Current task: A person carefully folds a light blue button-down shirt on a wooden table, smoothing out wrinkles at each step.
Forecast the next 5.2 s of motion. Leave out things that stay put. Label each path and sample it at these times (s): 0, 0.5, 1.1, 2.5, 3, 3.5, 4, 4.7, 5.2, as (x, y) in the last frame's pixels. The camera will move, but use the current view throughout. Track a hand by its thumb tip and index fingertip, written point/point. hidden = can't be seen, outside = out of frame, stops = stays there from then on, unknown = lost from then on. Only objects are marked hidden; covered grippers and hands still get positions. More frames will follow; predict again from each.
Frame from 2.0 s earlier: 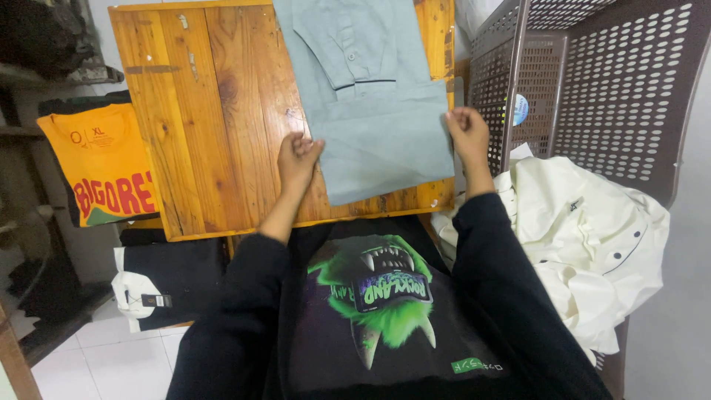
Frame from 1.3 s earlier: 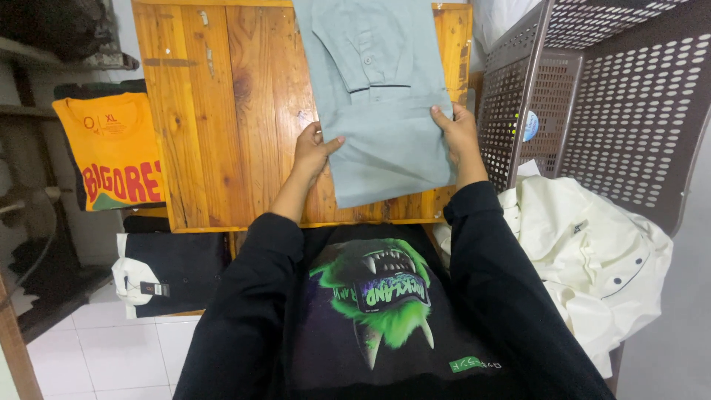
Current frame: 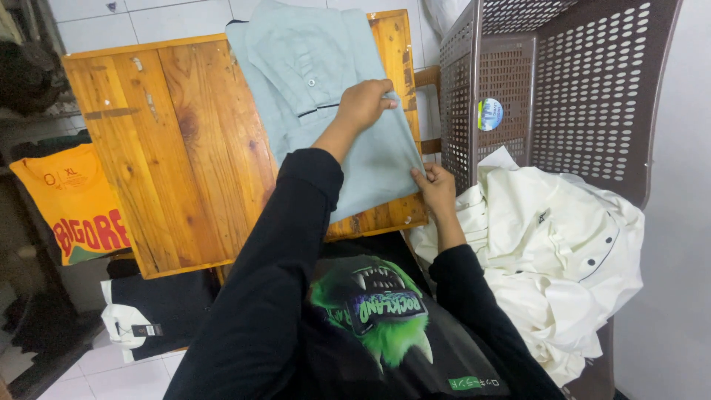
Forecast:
light blue button-down shirt: (330, 111) (343, 105) (340, 115) (318, 133) (305, 176) (305, 209) (294, 235) (256, 279) (239, 273)
left hand: (394, 104)/(390, 98) (417, 92)/(392, 92) (299, 155)/(287, 139) (270, 165)/(263, 163) (265, 255)/(271, 245) (266, 291)/(262, 271) (253, 337)/(251, 313) outside/(213, 368) (192, 354)/(189, 353)
right hand: (415, 170)/(417, 168) (427, 165)/(430, 164) (407, 109)/(414, 108) (391, 153)/(389, 155) (379, 221)/(380, 227) (357, 276)/(362, 274) (330, 336)/(347, 312) (338, 391)/(319, 375) (328, 334)/(321, 339)

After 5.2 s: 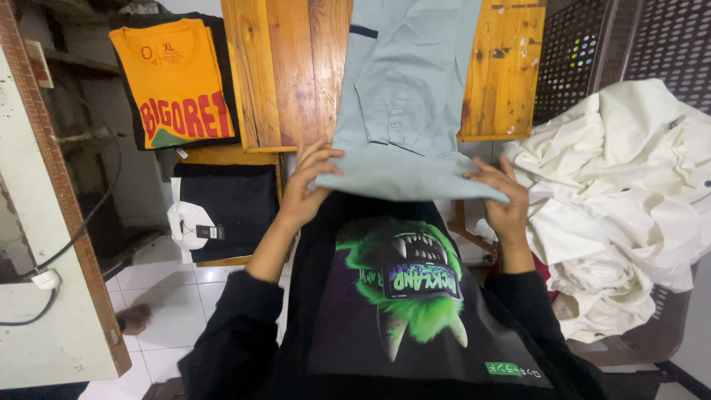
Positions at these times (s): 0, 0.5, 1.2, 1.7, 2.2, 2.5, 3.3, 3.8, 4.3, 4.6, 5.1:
light blue button-down shirt: (404, 98) (437, 20) (420, 29) (426, 12) (419, 25) (416, 32) (417, 42) (412, 46) (415, 50) (424, 46) (437, 31)
left hand: (337, 183)/(343, 175) (355, 31)/(354, 26) (361, 128)/(350, 97) (373, 43)/(343, 43) (351, 101)/(341, 93) (353, 116)/(327, 108) (347, 59)/(334, 61) (343, 120)/(344, 115) (337, 124)/(338, 131) (357, 113)/(333, 98) (361, 45)/(358, 36)
right hand: (475, 182)/(469, 184) (530, 42)/(522, 51) (464, 123)/(478, 95) (475, 54)/(495, 51) (473, 99)/(503, 64) (466, 109)/(496, 78) (489, 93)/(487, 92) (456, 132)/(452, 129) (455, 139)/(452, 149) (467, 110)/(501, 91) (484, 79)/(491, 63)

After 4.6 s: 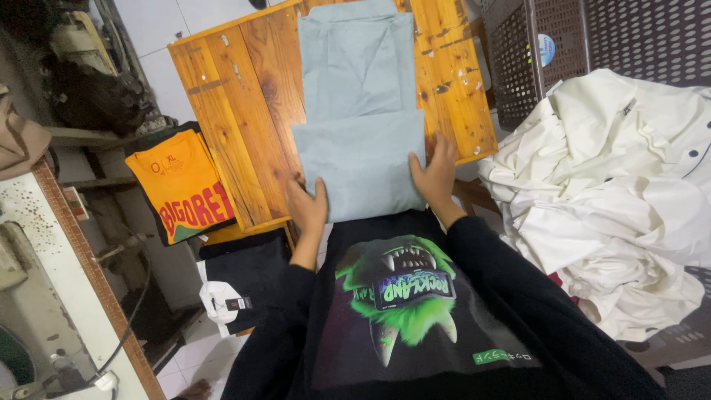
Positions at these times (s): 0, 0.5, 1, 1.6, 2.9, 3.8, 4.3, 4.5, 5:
light blue button-down shirt: (359, 113) (358, 106) (358, 105) (353, 105) (360, 121) (377, 159) (363, 112) (352, 135) (355, 136)
left hand: (320, 181)/(297, 175) (299, 134)/(296, 127) (314, 160)/(309, 155) (307, 172)/(307, 167) (330, 226)/(338, 207) (341, 156)/(315, 155) (312, 153)/(297, 114) (300, 199)/(319, 175) (332, 167)/(327, 173)
right hand: (413, 155)/(438, 131) (412, 131)/(412, 117) (413, 133)/(415, 132) (419, 143)/(427, 120) (417, 211)/(385, 189) (410, 150)/(435, 144) (430, 103)/(429, 103) (436, 151)/(414, 141) (403, 132)/(409, 140)

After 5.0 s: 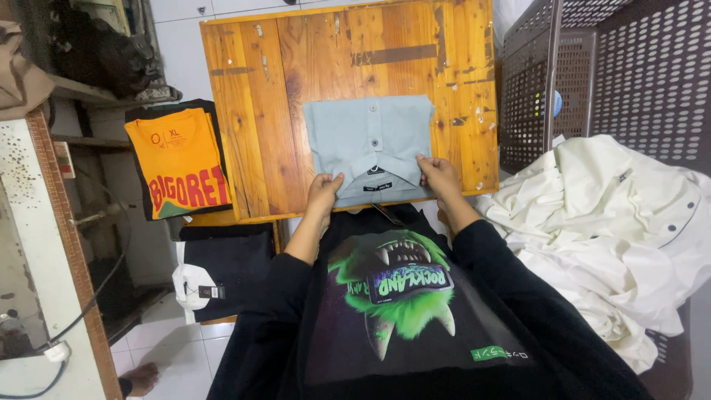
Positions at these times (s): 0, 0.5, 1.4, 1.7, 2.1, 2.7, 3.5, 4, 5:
light blue button-down shirt: (370, 150) (376, 150) (378, 160) (370, 139) (328, 93) (332, 129) (334, 131) (345, 129) (312, 135)
left hand: (341, 175)/(334, 180) (334, 154)/(331, 155) (352, 205)/(348, 197) (342, 165)/(339, 171) (288, 105)/(285, 86) (315, 170)/(295, 140) (260, 153)/(253, 122) (309, 159)/(309, 140) (304, 138)/(290, 132)
right hand: (418, 155)/(421, 164) (423, 143)/(423, 144) (418, 162)/(421, 153) (429, 118)/(422, 115) (339, 139)/(355, 106) (341, 174)/(353, 131) (427, 140)/(459, 116) (445, 138)/(453, 115) (390, 140)/(409, 118)

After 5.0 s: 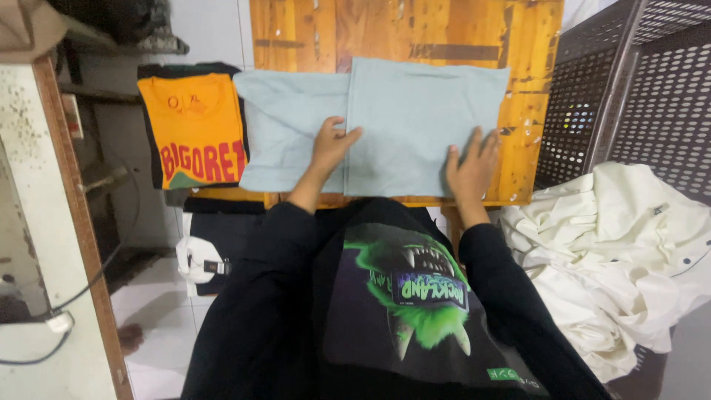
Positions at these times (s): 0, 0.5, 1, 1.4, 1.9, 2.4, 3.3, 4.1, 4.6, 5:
light blue button-down shirt: (369, 130) (366, 135) (387, 129) (465, 155) (409, 152) (419, 147) (441, 135) (467, 130) (426, 145) (429, 146)
left hand: (359, 131)/(341, 120) (358, 147)/(334, 125) (405, 162)/(410, 132) (487, 157)/(493, 137) (375, 144)/(351, 114) (392, 155)/(385, 123) (379, 158)/(364, 146) (380, 49)/(379, 62) (379, 181)/(360, 165) (376, 164)/(365, 157)
right hand: (453, 149)/(479, 129) (452, 150)/(476, 131) (500, 148)/(508, 145) (555, 167)/(571, 146) (415, 175)/(426, 146) (442, 159)/(456, 134) (439, 214)/(438, 189) (555, 112)/(583, 85) (466, 176)/(480, 176) (476, 185)/(483, 167)

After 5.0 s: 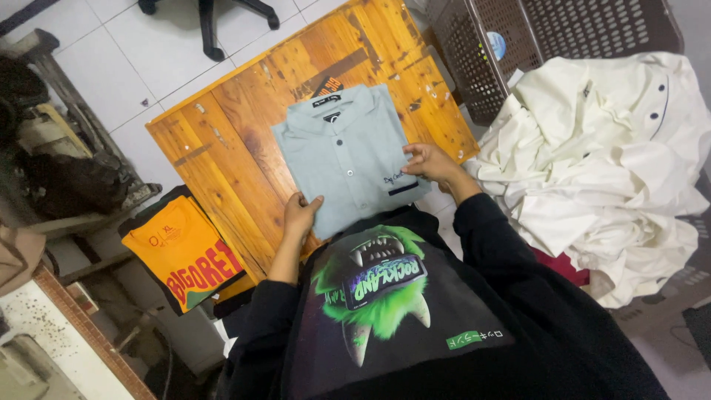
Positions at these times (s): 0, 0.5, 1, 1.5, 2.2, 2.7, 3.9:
light blue button-down shirt: (350, 161) (347, 154) (346, 155) (345, 162) (349, 159) (349, 158) (346, 130)
left hand: (321, 199)/(311, 198) (328, 196)/(328, 190) (320, 197)/(320, 193) (331, 227)/(325, 214) (323, 225)/(313, 219) (315, 200)/(311, 205) (281, 125)/(281, 120)
right hand: (403, 170)/(401, 152) (407, 161)/(413, 134) (413, 183)/(421, 173) (405, 202)/(402, 186) (404, 181)/(410, 177) (404, 154)/(408, 156) (381, 66)/(379, 66)

